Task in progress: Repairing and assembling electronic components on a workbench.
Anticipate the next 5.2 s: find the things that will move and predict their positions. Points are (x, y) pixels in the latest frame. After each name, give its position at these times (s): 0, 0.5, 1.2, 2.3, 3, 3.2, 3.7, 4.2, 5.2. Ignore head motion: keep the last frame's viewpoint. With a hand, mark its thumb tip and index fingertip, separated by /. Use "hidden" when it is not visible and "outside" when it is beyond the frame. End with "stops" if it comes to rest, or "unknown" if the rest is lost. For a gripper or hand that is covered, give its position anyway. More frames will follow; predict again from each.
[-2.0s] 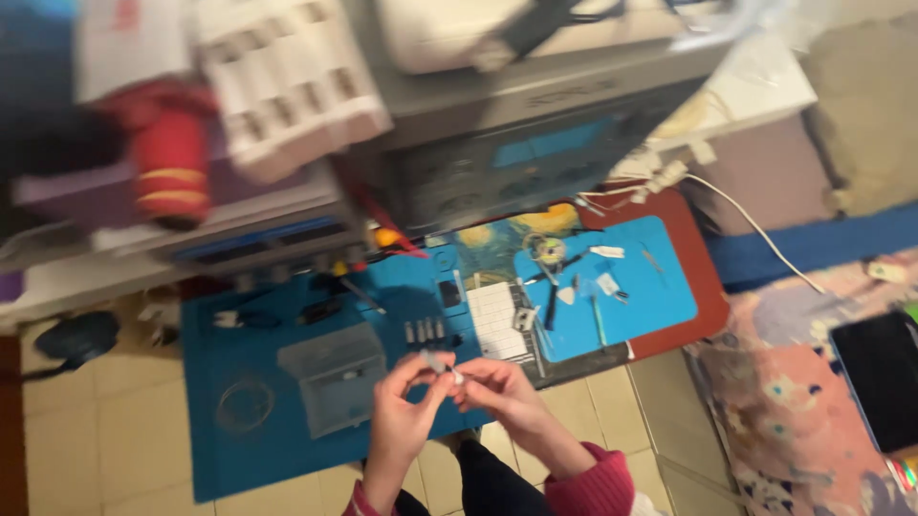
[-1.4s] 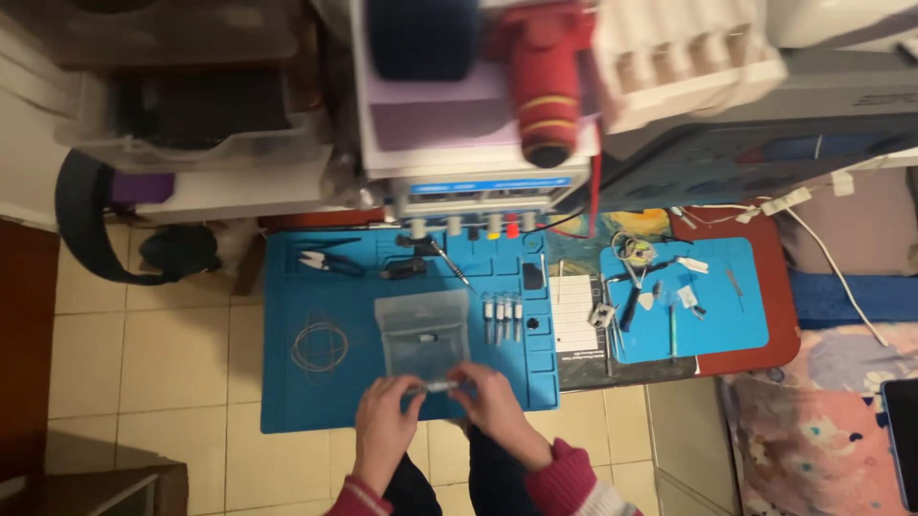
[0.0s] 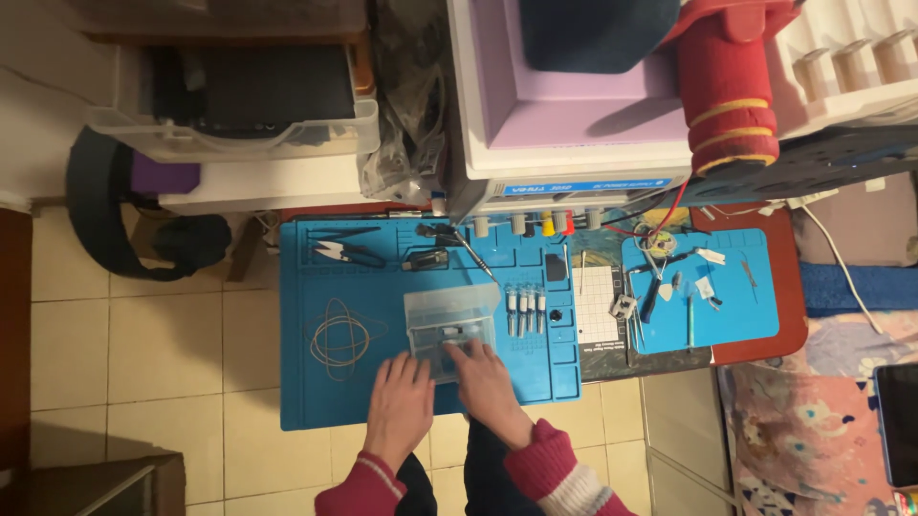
left hand: (426, 378)/(421, 364) (448, 375)/(428, 349) (446, 371)/(420, 351) (450, 369)/(431, 355) (452, 382)/(445, 361) (489, 385)/(485, 376) (595, 376)/(586, 374) (646, 373)/(637, 365) (610, 386)/(601, 389)
right hand: (469, 375)/(449, 342) (465, 375)/(459, 340) (457, 372)/(458, 333) (454, 372)/(457, 338) (467, 380)/(465, 345) (516, 377)/(514, 352) (653, 349)/(651, 342) (687, 292)/(694, 280) (583, 282)/(587, 277)

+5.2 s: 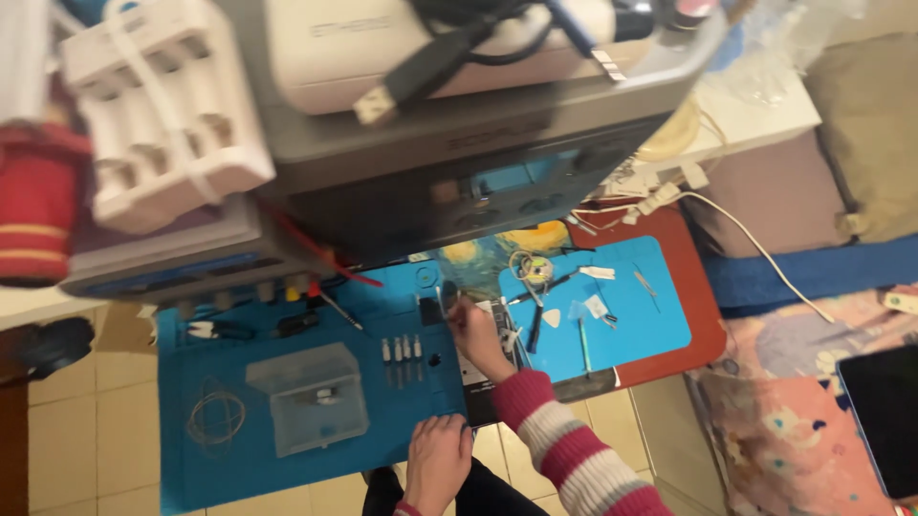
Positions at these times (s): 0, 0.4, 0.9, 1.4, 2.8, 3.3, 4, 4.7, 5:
clear capped tube with white label: hidden hidden hidden hidden hidden hidden (621, 266) (413, 398) (333, 445)
small white squeeze tube: (598, 272) (598, 272) (598, 272) (598, 272) (468, 399) (449, 420) (451, 369) stops
left hand: (468, 428)/(462, 432) (439, 435)/(434, 436) (464, 412)/(459, 413) (500, 394)/(495, 389) (469, 401)/(462, 406) (443, 413)/(437, 418) (448, 379)/(434, 357) (428, 417)/(419, 405) (353, 447)/(350, 440)
right hand: (455, 319)/(456, 314) (402, 312)/(390, 306) (488, 316)/(484, 307) (636, 298)/(640, 292) (500, 356)/(500, 354) (578, 234)/(590, 220) (608, 262)/(617, 259) (413, 411)/(414, 400) (346, 460)/(346, 444)

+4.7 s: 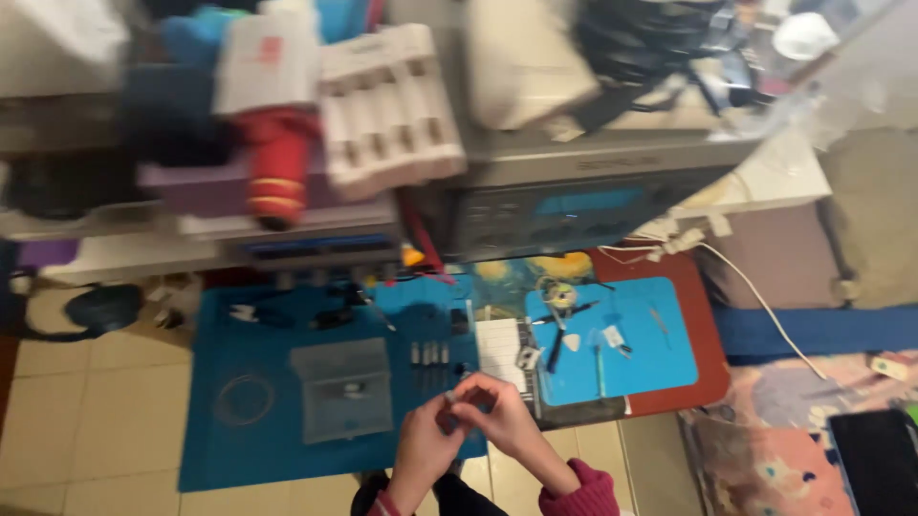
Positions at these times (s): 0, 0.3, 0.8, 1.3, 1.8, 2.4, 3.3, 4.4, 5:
clear capped tube with white label: (453, 400) (368, 439) (401, 414) (405, 413) (343, 416) stops
left hand: (467, 420)/(458, 408) (386, 444)/(383, 437) (340, 409)/(343, 404) (336, 417)/(341, 414) (274, 430)/(276, 425) (294, 428)/(295, 424) (335, 421)/(337, 415) (331, 424)/(336, 417) (329, 429)/(334, 412)
right hand: (456, 411)/(458, 401) (386, 452)/(387, 436) (417, 432)/(420, 428) (419, 430)/(423, 428) (358, 402)/(352, 399) (365, 405)/(355, 392) (373, 422)/(363, 411) (359, 410)/(361, 405) (385, 403)/(387, 395)

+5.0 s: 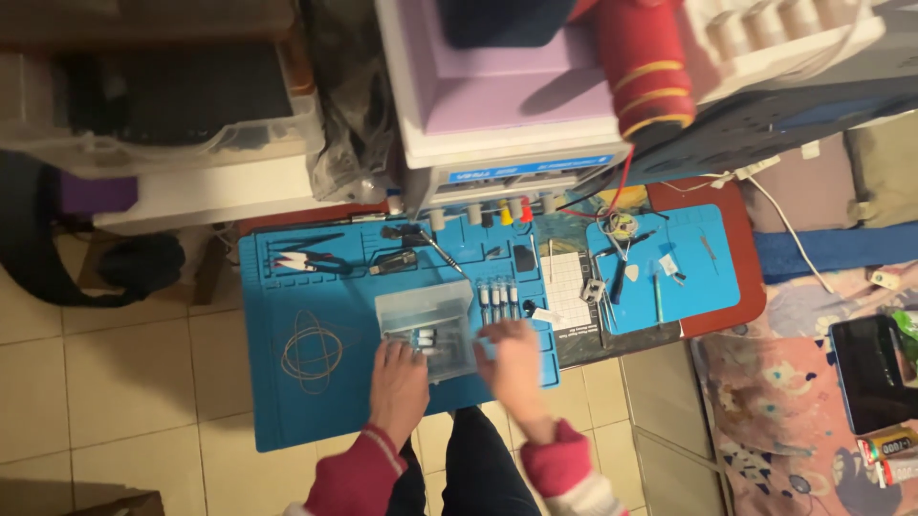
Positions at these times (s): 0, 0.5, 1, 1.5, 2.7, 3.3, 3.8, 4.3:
small white squeeze tube: (546, 315) (545, 313) (454, 372) (453, 369) (465, 390) (423, 387) (440, 397) (457, 407)
left hand: (419, 376)/(420, 359) (387, 379)/(385, 373) (449, 375)/(442, 367) (430, 366)/(434, 372) (463, 400)/(455, 389) (425, 393)/(430, 365) (449, 391)/(442, 414) (457, 409)/(446, 387)
right hand: (480, 346)/(482, 338) (548, 318)/(551, 311) (452, 379)/(456, 376) (462, 378)/(460, 364) (468, 378)/(476, 394) (434, 408)/(449, 389) (445, 401)/(468, 393) (477, 427)/(483, 415)

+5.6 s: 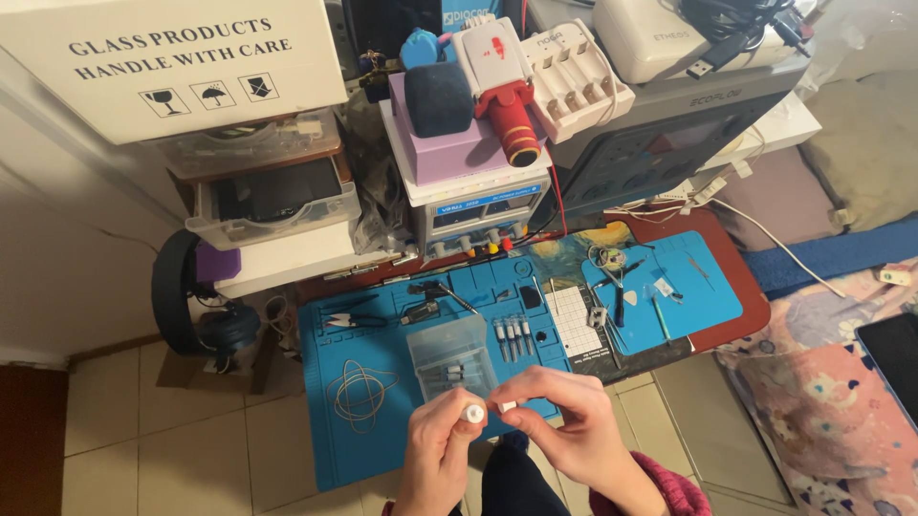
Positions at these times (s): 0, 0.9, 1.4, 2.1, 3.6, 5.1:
small white squeeze tube: (473, 414) (479, 424) (487, 447) (493, 424) (366, 362) (383, 358)
left hand: (482, 406)/(478, 418) (484, 417)/(473, 428) (498, 442)/(494, 443) (498, 434)/(478, 437) (368, 367)/(366, 376) (560, 360)/(556, 364)
right hand: (504, 414)/(501, 400) (496, 427)/(495, 409) (509, 444)/(517, 431) (503, 425)/(509, 415) (475, 413)/(484, 418) (619, 352)/(623, 344)

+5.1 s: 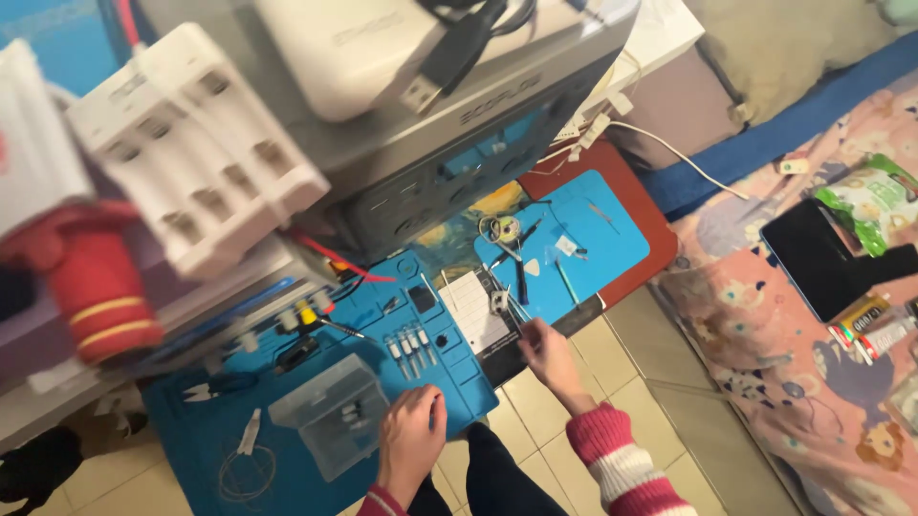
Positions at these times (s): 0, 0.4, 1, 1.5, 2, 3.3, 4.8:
small square metal component: (499, 301) (496, 285) (508, 307) (497, 306) (496, 305) (488, 302) (479, 306)
left hand: (441, 397)/(437, 402) (464, 377)/(460, 379) (508, 321)/(495, 299) (498, 314)/(497, 300) (473, 313)/(468, 313) (486, 305)/(481, 299) (477, 313)/(469, 305)
right hand: (519, 342)/(523, 330) (501, 304)/(495, 286) (523, 292)/(494, 296) (500, 307)/(485, 313) (498, 298)/(490, 303) (485, 306)/(484, 302) (483, 308)/(476, 303)

